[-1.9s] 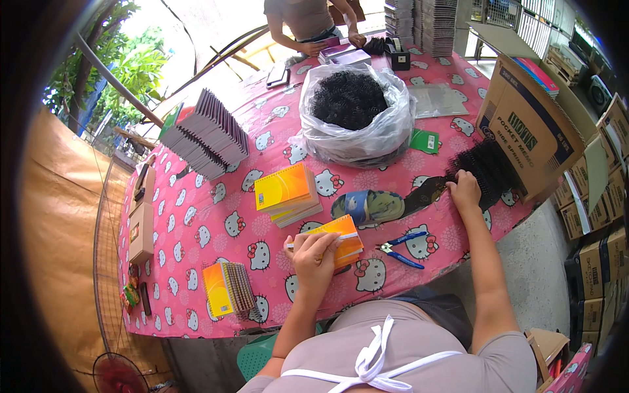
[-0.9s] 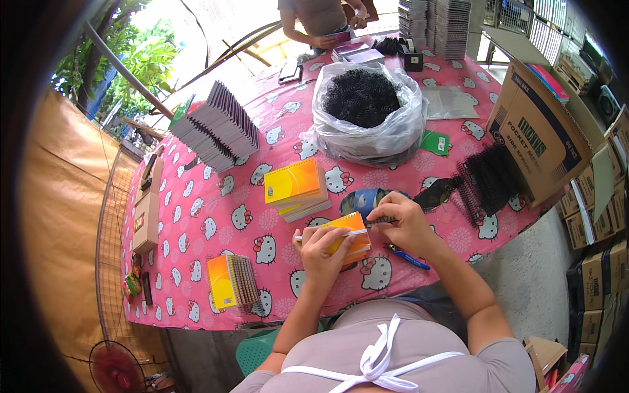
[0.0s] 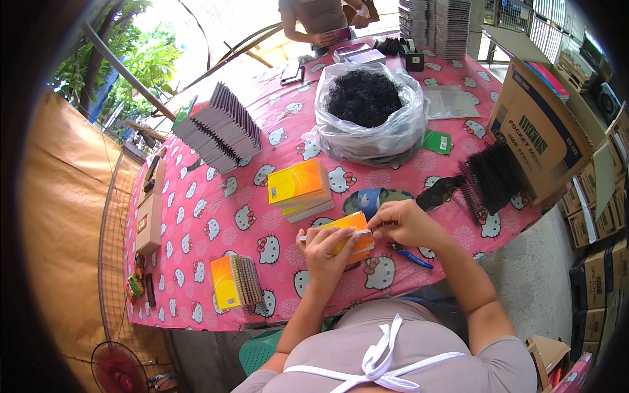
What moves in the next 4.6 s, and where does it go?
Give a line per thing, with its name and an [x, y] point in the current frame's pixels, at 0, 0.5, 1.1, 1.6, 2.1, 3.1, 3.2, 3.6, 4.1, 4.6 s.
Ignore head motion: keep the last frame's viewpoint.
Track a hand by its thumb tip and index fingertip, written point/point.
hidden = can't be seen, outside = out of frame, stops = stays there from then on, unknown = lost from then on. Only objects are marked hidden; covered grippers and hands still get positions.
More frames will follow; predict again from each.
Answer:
blue camouflage slipper: [371, 201] [371, 201] [371, 201] [371, 201] [407, 180] [342, 214] [353, 197] [336, 211] [398, 200] [398, 200]
blue-handled cutting pliers: [410, 255] [410, 255] [410, 255] [410, 255] [410, 255] [410, 255] [410, 255] [410, 255] [410, 255] [375, 265]
yellow-orange pocket notebook: [336, 234] [335, 234] [335, 235] [326, 245] [338, 239] [338, 245] [339, 244] [342, 240] [323, 236] [336, 234]
black spiral binding coil: [383, 226] hidden hidden [371, 241] [392, 235] [358, 237] [355, 239] [360, 233] [333, 225] [357, 235]
left hand: [356, 238]/[349, 231] [355, 239]/[348, 230] [354, 240]/[347, 230] [341, 249]/[335, 240] [351, 243]/[344, 231] [326, 244]/[315, 227] [321, 247]/[314, 233] [323, 241]/[319, 229] [333, 240]/[322, 236] [354, 259]/[348, 255]
right hand: [378, 235]/[373, 227] [367, 233]/[370, 224] [362, 231]/[365, 229] [372, 226]/[364, 224] [392, 204]/[390, 185] [366, 211]/[360, 199] [373, 203]/[368, 189] [360, 208]/[353, 196] [416, 220]/[420, 192] [381, 275]/[383, 249]

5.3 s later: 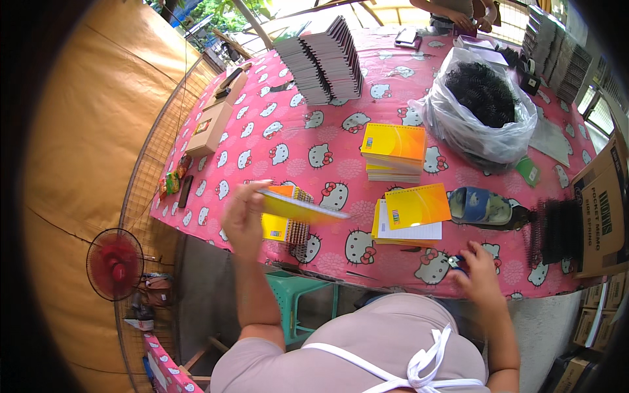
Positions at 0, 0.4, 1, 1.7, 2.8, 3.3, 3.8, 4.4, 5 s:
blue-handled cutting pliers: [458, 264] [471, 269] stops
yellow-orange pocket notebook: [298, 206] [274, 213] [282, 216] [275, 213] stops
yellow-orange pocket notebook: [418, 205] [414, 204] [410, 219] [404, 213] [406, 215] [406, 215] [406, 215] [411, 220] [410, 214]
black spiral binding coil: [303, 203] [287, 215] stops
black spiral binding coil: hidden hidden hidden hidden [455, 227] [444, 224] [452, 231] [460, 239] [440, 226]
left hand: [260, 191]/[262, 184] [283, 182]/[285, 182] [289, 184]/[290, 184] [402, 221]/[392, 191] [428, 226]/[422, 213] [423, 227]/[423, 214] [422, 225]/[423, 215] [425, 232]/[424, 213] [433, 228]/[427, 200]
right hand: [454, 272]/[466, 251] [440, 199]/[447, 189] [437, 213]/[446, 209] [419, 227]/[426, 211] [450, 229]/[450, 220] [440, 225]/[446, 216] [433, 226]/[442, 218] [487, 215]/[498, 199] [477, 211]/[479, 198]

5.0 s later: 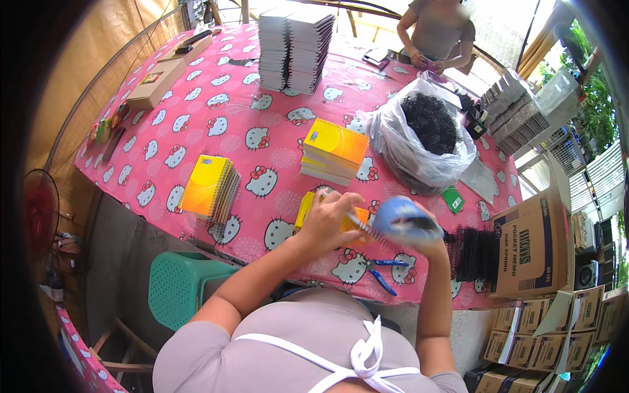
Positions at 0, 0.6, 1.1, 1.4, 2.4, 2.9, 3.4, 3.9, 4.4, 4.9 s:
blue camouflage slipper: [406, 222] [386, 207] [401, 198] [399, 215] stops
blue-handled cutting pliers: [383, 272] [383, 272] [383, 272] [382, 266] [353, 256] [395, 253] [399, 256] stops
yellow-orange pocket notebook: [339, 213] [340, 216] [351, 213] [342, 197] [339, 217] [195, 180] [206, 184] [206, 184] hidden hidden
black spiral binding coil: [368, 230] [371, 230] [358, 207] [359, 189] [353, 224] [212, 186] hidden hidden hidden hidden
left hand: [360, 230]/[359, 203] [338, 210]/[336, 195] [331, 208]/[331, 199] [349, 221]/[346, 215] [335, 240]/[336, 235] [174, 188]/[173, 198] [175, 189]/[168, 181] [386, 291]/[394, 278] [386, 355]/[367, 328] [364, 368]/[363, 349]
right hand: [403, 223]/[406, 213] [383, 213]/[387, 202] [408, 217]/[416, 205] [380, 267]/[394, 246] [354, 264]/[354, 257] [389, 256]/[402, 244] [421, 277]/[432, 268] [378, 357]/[378, 351] [361, 367]/[363, 359] [355, 376]/[359, 368]

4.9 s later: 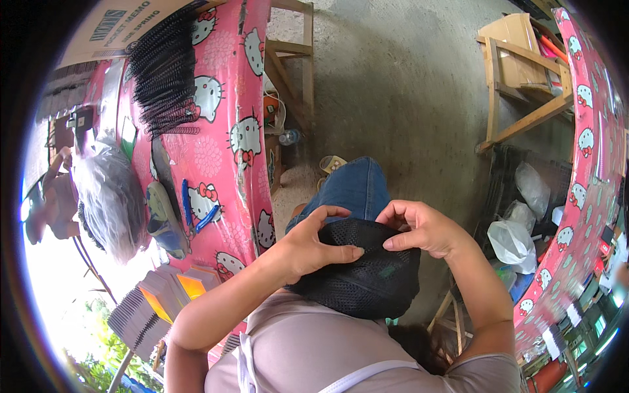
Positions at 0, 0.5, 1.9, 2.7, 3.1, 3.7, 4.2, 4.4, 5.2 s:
left hand: [362, 252]/[346, 215] [364, 256]/[348, 215] [342, 257]/[346, 203] [358, 229]/[343, 206] [355, 223]/[341, 201] [362, 221]/[342, 198] [363, 224]/[344, 200] [363, 224]/[344, 200] [358, 227]/[340, 203]
right hand: [385, 247]/[378, 226] [375, 246]/[369, 228] [408, 255]/[386, 257] [408, 262]/[382, 263] [406, 260]/[380, 259] [413, 251]/[388, 252] [412, 252]/[389, 253] stops

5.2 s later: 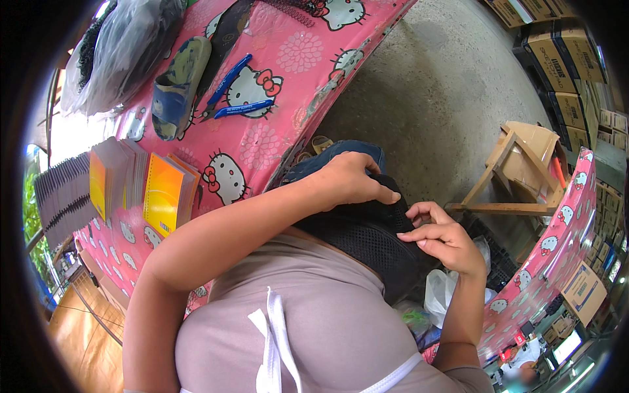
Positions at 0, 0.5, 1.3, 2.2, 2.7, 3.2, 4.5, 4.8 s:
yellow-orange pocket notebook: [163, 194] [163, 194] [163, 194] [144, 207] hidden hidden hidden hidden
left hand: [395, 201]/[372, 175] [395, 198]/[371, 172] [281, 216]/[280, 207] [155, 193]/[150, 191] [174, 109]/[157, 103] [179, 103]/[160, 94] [177, 116]/[156, 107] [175, 124]/[153, 115]
right hand: [421, 246]/[403, 238] [421, 243]/[404, 235] [189, 145]/[190, 123] [214, 57]/[220, 39] [241, 6]/outside [148, 171]/[152, 158] [155, 174]/[147, 160] [158, 176]/[153, 164]

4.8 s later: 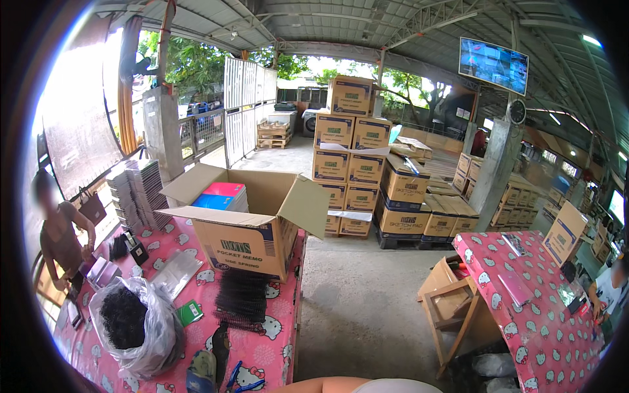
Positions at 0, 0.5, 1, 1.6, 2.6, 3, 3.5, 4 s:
blue camouflage slipper: [201, 371] [207, 374] [209, 358] [191, 392] [199, 370] stops
blue-handled cutting pliers: [241, 380] [241, 380] [241, 380] [241, 380] [236, 386] outside outside [238, 387]
left hand: [221, 387]/[207, 382] outside outside outside outside outside outside unknown
right hand: outside [221, 378]/[210, 361] [202, 384]/[195, 378] outside outside/[233, 381] outside outside unknown

